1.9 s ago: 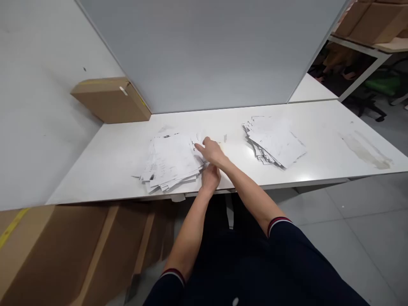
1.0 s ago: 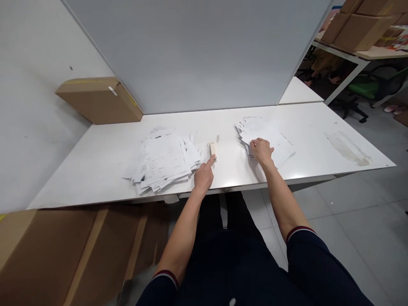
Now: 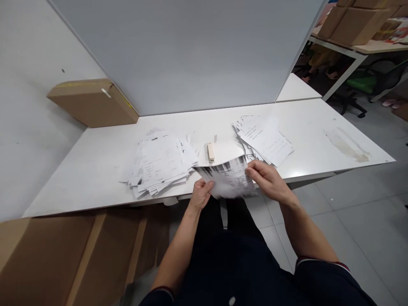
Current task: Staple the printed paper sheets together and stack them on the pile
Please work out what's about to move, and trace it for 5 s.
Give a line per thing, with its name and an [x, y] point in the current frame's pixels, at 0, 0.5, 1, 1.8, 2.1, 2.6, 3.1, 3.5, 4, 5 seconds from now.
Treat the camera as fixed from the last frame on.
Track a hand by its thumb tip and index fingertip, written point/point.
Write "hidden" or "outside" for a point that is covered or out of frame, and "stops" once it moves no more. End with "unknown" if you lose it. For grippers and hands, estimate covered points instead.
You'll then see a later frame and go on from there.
printed sheets with black streaked edges: [228, 178] [222, 176] [223, 179] [220, 173] [224, 158] [219, 160] [219, 156] [224, 164] [224, 166] [232, 179]
left hand: [213, 180]/[214, 172] [211, 172]/[211, 167] [211, 170]/[213, 169] unknown
right hand: [249, 166]/[249, 174] [247, 142]/[250, 140] [278, 134]/[270, 141] [235, 158]/[237, 155] [240, 153]/[239, 149] [233, 157]/[233, 154] [236, 154]/[234, 152] [237, 157]/[236, 160] [236, 159]/[236, 162] [239, 173]/[240, 174]

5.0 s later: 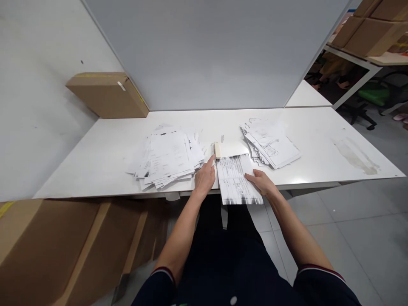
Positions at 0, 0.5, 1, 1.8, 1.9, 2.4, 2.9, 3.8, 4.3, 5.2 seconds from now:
printed sheets with black streaked edges: [238, 179] [239, 179] [190, 154] [177, 155] stops
white sheets with black outline drawing: hidden hidden [274, 143] [275, 140] [271, 140] [265, 140] [242, 176] [228, 177] [231, 167] [232, 166]
left hand: [213, 167]/[214, 155] [210, 167]/[218, 156] [215, 168]/[214, 159] [211, 168]/[214, 156] [211, 167]/[214, 156] [215, 166]/[211, 155] [216, 169]/[221, 168] [216, 168]/[221, 166] [216, 167]/[217, 161] [216, 172]/[211, 162]
right hand: [245, 175]/[245, 176] [245, 174]/[245, 175] [203, 147]/[203, 150] [264, 145]/[264, 150] [267, 144]/[265, 149] [273, 149]/[274, 152] [275, 171]/[275, 173] [242, 168]/[246, 162] [244, 164]/[242, 159] [260, 163]/[250, 167]

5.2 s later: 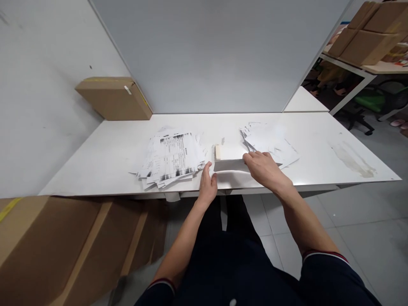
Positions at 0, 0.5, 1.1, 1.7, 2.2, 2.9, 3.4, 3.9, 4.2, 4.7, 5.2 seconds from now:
white sheets with black outline drawing: [231, 166] [232, 158] [247, 178] [240, 180] [239, 179] [184, 153] [176, 154] stops
printed sheets with tables and smudges: hidden hidden hidden hidden hidden [273, 144] [273, 144] [261, 143] [261, 145] [231, 173] [231, 173]
left hand: [217, 173]/[211, 163] [219, 176]/[217, 166] [209, 171]/[208, 162] [212, 166]/[214, 156] [210, 169]/[218, 158] [212, 169]/[214, 160] [212, 168]/[216, 157] [212, 169]/[216, 156] [213, 166]/[215, 156] [219, 172]/[221, 172] [215, 169]/[218, 170]
right hand: [259, 163]/[249, 167] [255, 164]/[248, 167] [255, 170]/[257, 172] [245, 177]/[249, 180] [245, 176]/[248, 178] [193, 145]/[197, 149] [255, 148]/[262, 142] [266, 145]/[264, 147] [275, 144]/[272, 146] [247, 166]/[253, 173] [247, 172]/[244, 179]

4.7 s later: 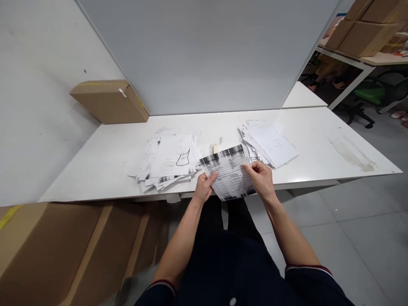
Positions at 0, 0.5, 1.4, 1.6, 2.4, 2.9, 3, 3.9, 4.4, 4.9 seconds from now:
printed sheets with tables and smudges: [228, 173] [228, 173] [224, 176] [232, 176] [225, 176] [228, 158] [231, 157] [237, 186] [249, 189] [240, 184]
left hand: [216, 173]/[219, 172] [213, 170]/[216, 170] [214, 168]/[216, 169] [212, 168]/[217, 169] [212, 168]/[216, 167] [209, 165]/[209, 159] [211, 164]/[210, 156] [220, 185]/[218, 178] [233, 191]/[231, 183] [225, 188]/[224, 185]
right hand: [244, 165]/[251, 172] [245, 171]/[242, 178] [285, 164]/[280, 169] [250, 164]/[251, 171] [239, 169]/[241, 164] [246, 163]/[244, 163] [246, 158]/[243, 157] [251, 189]/[249, 189] [284, 188]/[293, 185] [282, 182]/[290, 182]

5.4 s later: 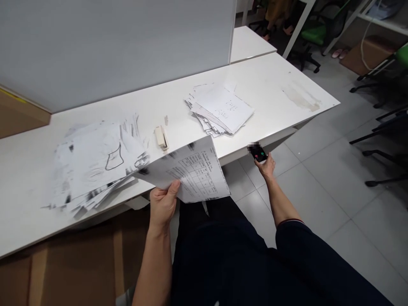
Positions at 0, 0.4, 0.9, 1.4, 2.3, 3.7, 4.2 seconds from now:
printed sheets with tables and smudges: [191, 172] [189, 170] [185, 169] [184, 171] [170, 174] [179, 151] [189, 150]
black smartphone: [258, 152] [258, 151] [259, 148] [259, 147] [262, 144] hidden hidden
left hand: [178, 181]/[178, 174] [178, 180]/[176, 172] [173, 178]/[172, 171] [170, 180]/[171, 175] [152, 177]/[155, 171] [160, 163]/[150, 149] [160, 162]/[161, 151]
right hand: [256, 161]/[269, 153] [255, 159]/[269, 151] [255, 153]/[269, 145] [256, 150]/[267, 144] [262, 139]/[266, 137] [209, 136]/[201, 141] [207, 147]/[207, 145]

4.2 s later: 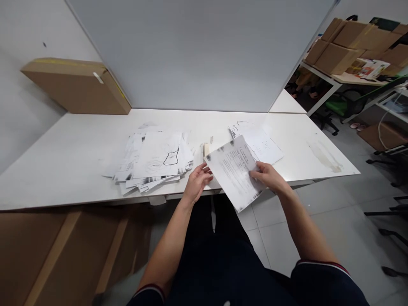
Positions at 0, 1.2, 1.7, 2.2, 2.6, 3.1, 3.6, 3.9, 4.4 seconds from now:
printed sheets with tables and smudges: [235, 171] [226, 179] [234, 175] [163, 151] [160, 156] stops
white sheets with handwritten characters: [263, 143] [263, 143] [263, 143] [263, 143] [263, 143] [250, 137] [213, 172] stops
left hand: [210, 173]/[209, 164] [202, 163]/[207, 155] [202, 165]/[208, 156] [207, 166]/[209, 159] [202, 167]/[208, 156] [205, 164]/[205, 153] [203, 168]/[203, 166] stops
right hand: [250, 173]/[247, 171] [236, 178]/[235, 181] [246, 174]/[244, 176] [174, 144]/[179, 151] [246, 144]/[253, 139] [259, 147]/[259, 151] [252, 144]/[255, 141] [251, 148]/[253, 151] [282, 141]/[276, 141]

